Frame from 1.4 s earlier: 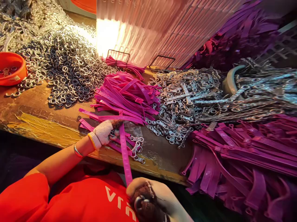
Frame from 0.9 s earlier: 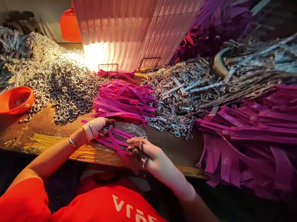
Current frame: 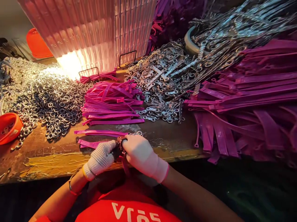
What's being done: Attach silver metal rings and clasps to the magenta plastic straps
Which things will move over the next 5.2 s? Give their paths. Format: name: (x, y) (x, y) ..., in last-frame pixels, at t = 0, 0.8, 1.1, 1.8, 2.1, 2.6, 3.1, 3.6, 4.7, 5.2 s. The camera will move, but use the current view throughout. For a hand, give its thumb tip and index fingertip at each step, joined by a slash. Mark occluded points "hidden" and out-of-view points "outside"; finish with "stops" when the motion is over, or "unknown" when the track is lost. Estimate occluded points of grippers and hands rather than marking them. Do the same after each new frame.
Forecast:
magenta plastic strap: (125, 165) (110, 156) (116, 150) hidden hidden hidden hidden hidden hidden hidden
magenta plastic strap: hidden hidden hidden (117, 124) (117, 124) (117, 124) (117, 124) (106, 124) (107, 124) (108, 125)
silver metal clasp: (121, 143) (133, 150) (140, 149) hidden hidden hidden hidden hidden hidden hidden
silver metal clasp: hidden hidden hidden (150, 128) (128, 144) (132, 150) (145, 133) (154, 130) (126, 135) (128, 138)
left hand: (122, 148)/(119, 153) (106, 160)/(109, 160) (102, 130)/(102, 134) (127, 141)/(127, 148) (130, 145)/(128, 154) (134, 148)/(129, 156) (146, 131)/(144, 136) (137, 125)/(139, 124) (121, 138)/(123, 142) (118, 144)/(125, 145)
right hand: (127, 148)/(125, 147) (133, 157)/(135, 154) (143, 133)/(142, 129) (151, 129)/(146, 124) (134, 146)/(123, 141) (136, 152)/(141, 158) (149, 139)/(144, 143) (156, 135)/(149, 128) (136, 141)/(129, 137) (136, 144)/(135, 144)

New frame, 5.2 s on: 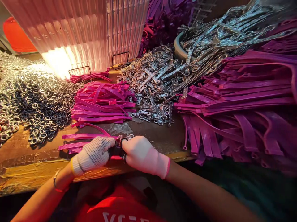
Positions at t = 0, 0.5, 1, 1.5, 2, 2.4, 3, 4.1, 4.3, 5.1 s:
magenta plastic strap: (98, 129) (104, 144) hidden hidden hidden hidden hidden hidden hidden hidden
magenta plastic strap: hidden hidden hidden hidden (102, 122) (99, 122) (100, 151) (105, 167) (107, 168) (103, 148)
silver metal clasp: hidden (141, 113) (133, 126) (121, 145) (123, 132) (115, 127) hidden (110, 143) (111, 146) (124, 146)
handful of silver rings: hidden hidden (103, 155) (104, 151) (105, 146) (96, 145) (86, 148) hidden hidden (78, 146)
left hand: (109, 149)/(116, 151) (105, 132)/(107, 135) (112, 136)/(112, 142) (120, 145)/(115, 151) (112, 130)/(115, 131) (100, 129)/(103, 131) (90, 133)/(93, 132) (113, 145)/(109, 151) (114, 147)/(109, 153) (89, 130)/(92, 130)
right hand: (127, 149)/(126, 148) (146, 116)/(143, 116) unknown

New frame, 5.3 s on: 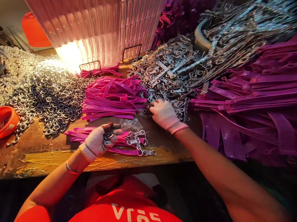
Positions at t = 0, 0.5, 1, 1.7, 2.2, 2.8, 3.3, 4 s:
magenta plastic strap: hidden hidden hidden hidden (107, 114) (100, 122) (103, 123) (114, 139)
silver metal clasp: (148, 109) (129, 127) (126, 135) (135, 121) (137, 128) (128, 130) (127, 136) (138, 140)
handful of silver rings: (109, 141) (117, 143) hidden hidden hidden hidden hidden (100, 137)
left hand: (113, 125)/(118, 127) (126, 129)/(126, 124) (126, 132)/(122, 140) (126, 116)/(126, 119) (131, 114)/(134, 113) (127, 135)/(124, 138) (123, 138)/(123, 142) (106, 123)/(109, 118)
right hand: (153, 112)/(150, 111) (133, 126)/(127, 122) (129, 134)/(125, 126) (137, 126)/(132, 127) (141, 131)/(133, 125) (135, 138)/(133, 137) (136, 141)/(132, 138) (146, 124)/(144, 123)

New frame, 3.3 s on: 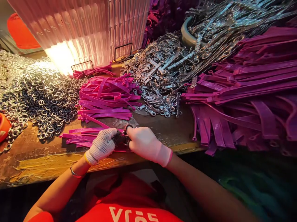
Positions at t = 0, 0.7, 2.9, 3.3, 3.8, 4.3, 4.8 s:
magenta plastic strap: (98, 123) (110, 138) hidden hidden hidden hidden hidden
magenta plastic strap: hidden hidden (99, 116) (92, 119) (93, 126) (94, 128) hidden
silver metal clasp: (123, 134) (134, 138) hidden hidden hidden hidden hidden
silver metal clasp: hidden hidden (137, 120) (124, 120) (119, 132) (119, 137) (134, 135)
handful of silver rings: hidden (96, 137) hidden hidden hidden hidden (107, 145)
left hand: (119, 137)/(120, 141) (101, 122)/(104, 117) (127, 116)/(130, 116) (121, 116)/(117, 125) (115, 136)/(117, 140) unknown
right hand: (132, 138)/(129, 136) (141, 121)/(139, 120) (142, 127)/(134, 123) (131, 129)/(123, 127) (129, 138)/(123, 135) (127, 142)/(125, 139) (158, 116)/(155, 115)

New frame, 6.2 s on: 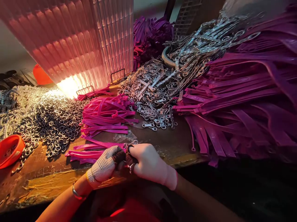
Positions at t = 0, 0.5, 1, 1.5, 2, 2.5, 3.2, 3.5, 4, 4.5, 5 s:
magenta plastic strap: hidden (101, 128) (102, 128) (99, 142) (99, 142) (108, 145) hidden hidden hidden hidden hidden
silver metal clasp: (126, 150) (132, 133) (120, 137) (121, 144) (122, 149) (134, 148) hidden hidden hidden hidden hidden
silver metal clasp: hidden hidden hidden hidden hidden hidden (126, 140) (120, 150) (125, 150) (130, 138) (119, 138)
left hand: (126, 152)/(122, 162) (122, 130)/(127, 127) (118, 133)/(115, 142) (118, 150)/(122, 150) (117, 153)/(120, 155) (91, 136)/(94, 137) (113, 141)/(114, 147) (116, 147)/(113, 154) (120, 148)/(117, 159) (124, 132)/(124, 131) (112, 133)/(112, 143)
right hand: (130, 162)/(132, 162) (139, 137)/(132, 135) (128, 143)/(124, 142) (128, 149)/(124, 148) (128, 154)/(126, 152) (143, 137)/(140, 134) (133, 145)/(123, 138) (124, 150)/(123, 153) (124, 158)/(128, 160) (135, 141)/(131, 142) (127, 144)/(120, 141)

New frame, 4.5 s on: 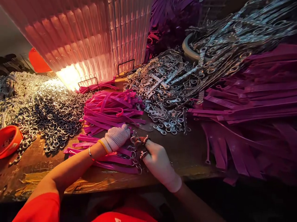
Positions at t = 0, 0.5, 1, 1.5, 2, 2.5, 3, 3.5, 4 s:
magenta plastic strap: (100, 125) (101, 128) (110, 133) (113, 132) (109, 135) (110, 159) hidden hidden hidden
silver metal clasp: (135, 140) (122, 139) (123, 149) (123, 150) (120, 156) (137, 161) hidden hidden hidden
silver metal clasp: hidden hidden hidden hidden hidden hidden (156, 130) (120, 157) (117, 164)
handful of silver rings: hidden hidden hidden hidden hidden hidden (109, 163) (109, 170) (109, 180)
left hand: (128, 133)/(128, 131) (116, 135)/(114, 146) (120, 151)/(120, 159) (117, 156)/(120, 159) unknown
right hand: (141, 146)/(136, 146) (131, 149)/(123, 144) (127, 152)/(126, 157) (132, 160)/(126, 156) (127, 164)/(127, 161) (157, 138)/(157, 135) (161, 136)/(159, 132) (123, 165)/(112, 151) (123, 170)/(111, 160)

